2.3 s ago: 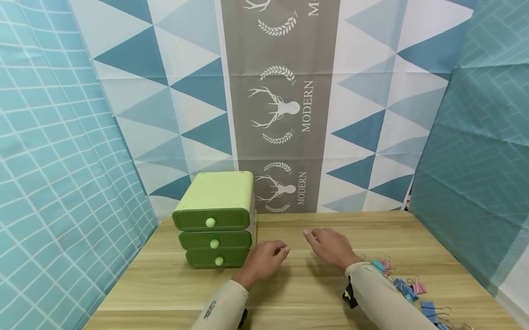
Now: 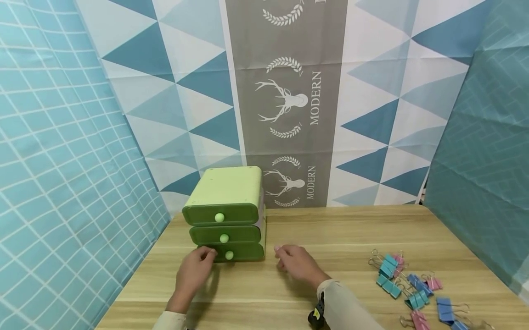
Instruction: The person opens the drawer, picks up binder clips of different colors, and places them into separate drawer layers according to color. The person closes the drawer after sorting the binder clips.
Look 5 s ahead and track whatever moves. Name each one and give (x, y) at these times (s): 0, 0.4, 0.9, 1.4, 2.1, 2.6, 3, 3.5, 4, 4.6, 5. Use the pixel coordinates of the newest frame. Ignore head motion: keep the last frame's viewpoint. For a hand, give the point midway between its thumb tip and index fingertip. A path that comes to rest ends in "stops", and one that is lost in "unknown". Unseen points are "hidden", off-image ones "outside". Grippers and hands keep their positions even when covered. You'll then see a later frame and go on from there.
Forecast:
green three-drawer organizer: (225, 214) (225, 214) (225, 214) (224, 214) (237, 213) (251, 213) (267, 214) (286, 212) (297, 210) stops
green bottom drawer with round knob: (229, 253) (229, 253) (229, 253) (229, 253) (242, 253) (255, 252) (270, 253) (288, 253) (298, 251) stops
left hand: (208, 256) (189, 248) (189, 239) (191, 237) (205, 237) (218, 235) (230, 235) (249, 236) (260, 233) (262, 219) (266, 217)
right hand: (270, 255) (266, 254) (261, 240) (256, 236) (268, 238) (281, 236) (297, 238) (316, 238) (327, 238) (330, 247) (329, 252)

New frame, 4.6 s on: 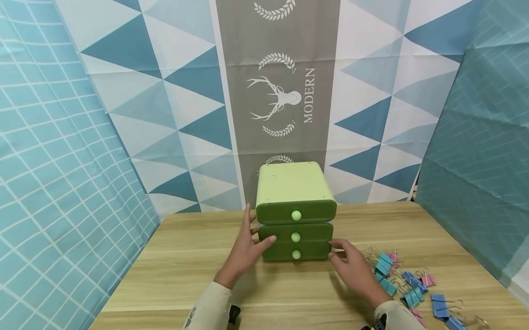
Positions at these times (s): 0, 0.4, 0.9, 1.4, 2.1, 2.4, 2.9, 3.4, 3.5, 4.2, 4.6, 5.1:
left hand: (256, 221) (260, 219) (268, 219) stops
right hand: (326, 248) (325, 253) (318, 256) (298, 262) (287, 258) (287, 259) (285, 260) (285, 261) (285, 261) (286, 260) (285, 263) (286, 269)

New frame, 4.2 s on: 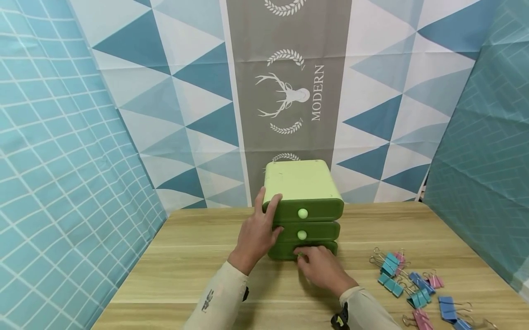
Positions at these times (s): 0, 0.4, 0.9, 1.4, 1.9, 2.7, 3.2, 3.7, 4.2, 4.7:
green bottom drawer with round knob: (302, 251) (302, 253) (302, 256) (303, 258) (304, 261) (305, 267) (306, 270) (307, 272) (308, 275) (308, 277)
right hand: (292, 258) (291, 260) (291, 267) (291, 272) (291, 278) (290, 292) (292, 301) (294, 309) (296, 315) (297, 321)

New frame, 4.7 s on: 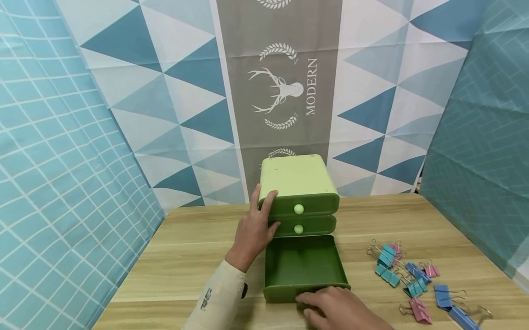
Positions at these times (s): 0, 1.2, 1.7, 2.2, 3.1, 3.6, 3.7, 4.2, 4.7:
right hand: (294, 315) (327, 325) (338, 315) (352, 298) (384, 264) (387, 263) (387, 262) (386, 266) (391, 265)

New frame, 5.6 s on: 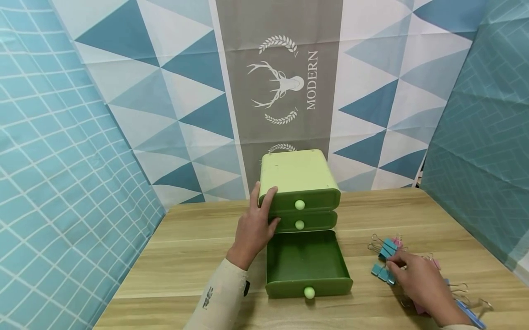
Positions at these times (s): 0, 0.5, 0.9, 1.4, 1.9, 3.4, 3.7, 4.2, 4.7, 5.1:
teal binder clip: (383, 274) (382, 273) (380, 273) (379, 271) (375, 269) (344, 254) (339, 255) (326, 260) (317, 267) (314, 270)
right hand: (385, 265) (382, 265) (383, 264) (383, 256) (375, 257) (346, 241) (341, 242) (326, 247) (318, 256) (314, 260)

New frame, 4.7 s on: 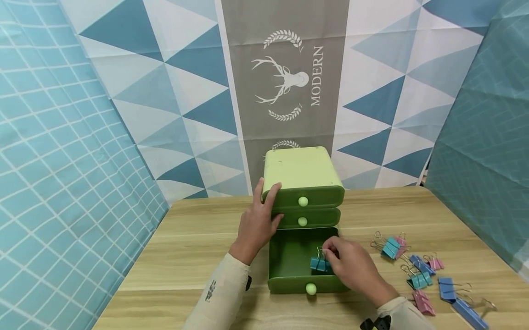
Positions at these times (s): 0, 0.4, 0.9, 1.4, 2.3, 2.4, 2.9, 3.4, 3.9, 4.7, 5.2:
teal binder clip: (320, 265) (316, 268) (314, 269) (313, 269) stops
right hand: (320, 253) (317, 257) (314, 259) (313, 261) (313, 262) (312, 262) (315, 260) (322, 254) (335, 253) (348, 256) (358, 254)

